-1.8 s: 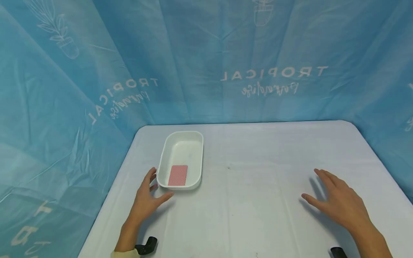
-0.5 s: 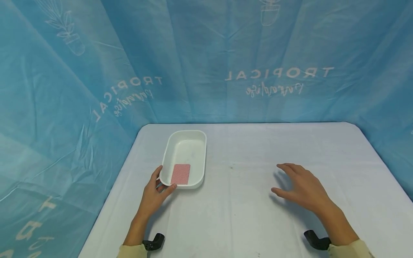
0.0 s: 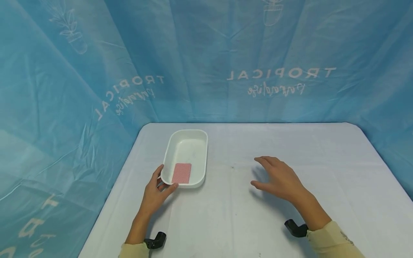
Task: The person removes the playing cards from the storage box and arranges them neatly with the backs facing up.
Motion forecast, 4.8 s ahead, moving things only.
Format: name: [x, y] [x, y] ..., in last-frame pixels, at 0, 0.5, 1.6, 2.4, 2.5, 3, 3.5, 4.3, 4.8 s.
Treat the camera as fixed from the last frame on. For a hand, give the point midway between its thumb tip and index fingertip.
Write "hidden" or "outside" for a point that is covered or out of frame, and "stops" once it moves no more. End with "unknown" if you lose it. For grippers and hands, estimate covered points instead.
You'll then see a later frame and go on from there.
right hand: [255, 172] [242, 168] [214, 162] [199, 163] [198, 163] [192, 165] [185, 170] [182, 175] [180, 177]

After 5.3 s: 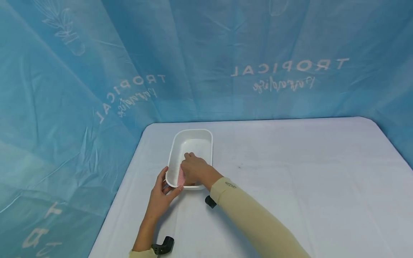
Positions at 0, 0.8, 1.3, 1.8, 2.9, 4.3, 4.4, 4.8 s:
red-backed playing card: [183, 176] [184, 173] [184, 172] [183, 171] [186, 167] [204, 155] [205, 155] [211, 154]
right hand: [186, 181] [187, 179] [187, 178] [187, 179] [188, 171] [207, 158] [208, 157] [214, 156]

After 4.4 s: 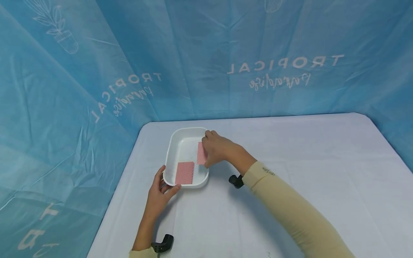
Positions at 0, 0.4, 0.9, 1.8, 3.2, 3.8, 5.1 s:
red-backed playing card: [203, 153] [208, 152] [216, 151] [227, 156] [231, 158] [236, 156] [236, 156]
right hand: [206, 156] [211, 154] [219, 153] [228, 156] [231, 159] [220, 151] [198, 154]

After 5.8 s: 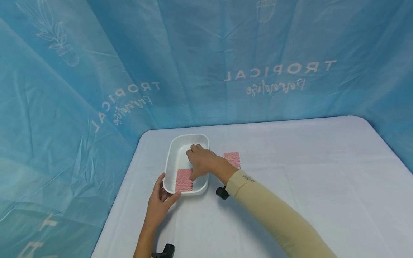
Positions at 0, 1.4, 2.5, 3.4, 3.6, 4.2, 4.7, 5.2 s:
right hand: [190, 167] [183, 182] stops

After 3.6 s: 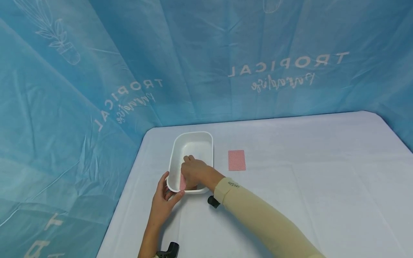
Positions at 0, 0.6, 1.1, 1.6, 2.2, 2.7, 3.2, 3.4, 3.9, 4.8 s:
red-backed playing card: [184, 180] [183, 180] [184, 179] [184, 178] [186, 176] [188, 171] [191, 169] [195, 166] [203, 162] [216, 154]
right hand: [187, 184] [189, 185] [188, 184] [189, 182] [190, 179] [191, 177] [193, 173] [196, 170] [206, 165] [216, 156]

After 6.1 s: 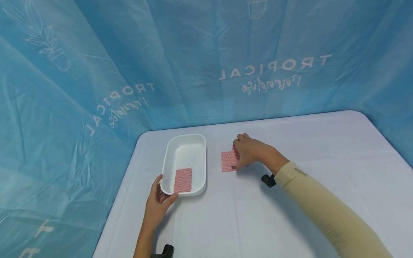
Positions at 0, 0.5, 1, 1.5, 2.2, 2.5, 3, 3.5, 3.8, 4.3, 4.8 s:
red-backed playing card: [237, 153] [241, 157] [245, 159] [246, 160] [251, 161] stops
right hand: [236, 159] [243, 159] [246, 160] [247, 161] [235, 153] [229, 152] [216, 153] [202, 157] [198, 161] [191, 165] [186, 171]

